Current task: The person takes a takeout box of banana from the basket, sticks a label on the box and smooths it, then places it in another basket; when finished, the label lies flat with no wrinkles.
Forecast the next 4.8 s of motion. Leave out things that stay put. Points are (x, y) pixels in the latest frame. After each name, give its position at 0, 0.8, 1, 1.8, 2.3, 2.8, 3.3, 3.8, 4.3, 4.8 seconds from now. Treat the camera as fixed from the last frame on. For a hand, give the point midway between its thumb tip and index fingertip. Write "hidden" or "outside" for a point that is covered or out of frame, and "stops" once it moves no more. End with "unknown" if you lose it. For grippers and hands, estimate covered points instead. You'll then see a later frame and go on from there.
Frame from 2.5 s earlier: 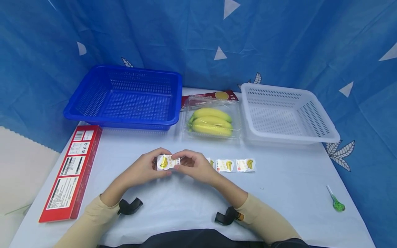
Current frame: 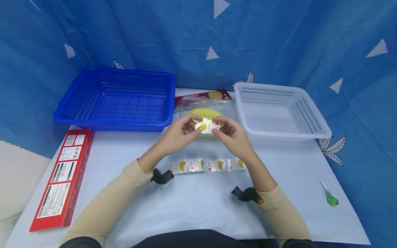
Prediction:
banana label sticker: (207, 126) (209, 110) (209, 108) (208, 109) stops
left hand: (202, 126) (205, 109) (206, 107) (206, 108) (205, 108) (204, 108) (203, 107) (202, 108) (201, 108) (199, 111)
right hand: (212, 126) (215, 106) (214, 105) (211, 106) (209, 107) (209, 108) (210, 109) (211, 110) (212, 109) (216, 113)

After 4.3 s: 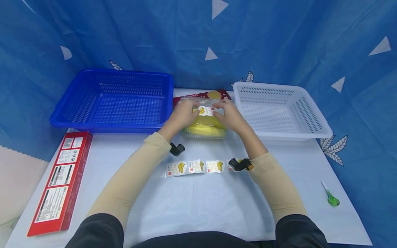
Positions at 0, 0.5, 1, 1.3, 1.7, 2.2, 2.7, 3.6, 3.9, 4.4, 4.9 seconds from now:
banana label sticker: (206, 111) (206, 111) (206, 111) (206, 111) (206, 111) (206, 111) (206, 111) (208, 117) (207, 119) stops
clear takeout box of bananas: (205, 119) (205, 119) (205, 119) (205, 119) (205, 119) (205, 119) (206, 120) (207, 124) (206, 126) (207, 127) (206, 130)
left hand: (200, 108) (198, 112) (188, 122) (184, 123) (184, 120) (184, 116) (185, 116) (186, 122) (186, 121) (187, 126) (183, 125)
right hand: (212, 109) (216, 113) (224, 126) (227, 127) (228, 125) (229, 122) (231, 119) (231, 128) (231, 129) (234, 130) (236, 128)

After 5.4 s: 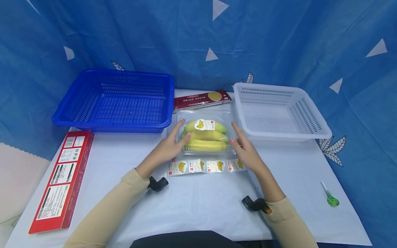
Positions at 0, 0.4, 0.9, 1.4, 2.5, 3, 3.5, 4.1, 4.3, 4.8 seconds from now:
right hand: (232, 131) (232, 130) (248, 129) (315, 124) (329, 130) stops

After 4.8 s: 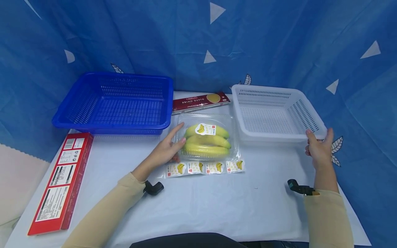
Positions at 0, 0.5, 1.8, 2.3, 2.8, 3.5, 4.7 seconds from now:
banana label sticker: (205, 130) (208, 129) (253, 106) (273, 96) (286, 92) (286, 97) (279, 108)
clear takeout box of bananas: (207, 138) (208, 138) (252, 116) (270, 107) (283, 102) (283, 107) (276, 116)
left hand: (184, 132) (183, 132) (230, 105) (254, 93) (269, 87) (272, 93) (270, 103)

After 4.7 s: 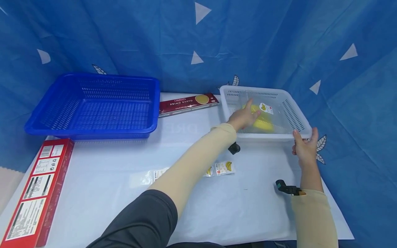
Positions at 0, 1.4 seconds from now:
left hand: (257, 103) (255, 113)

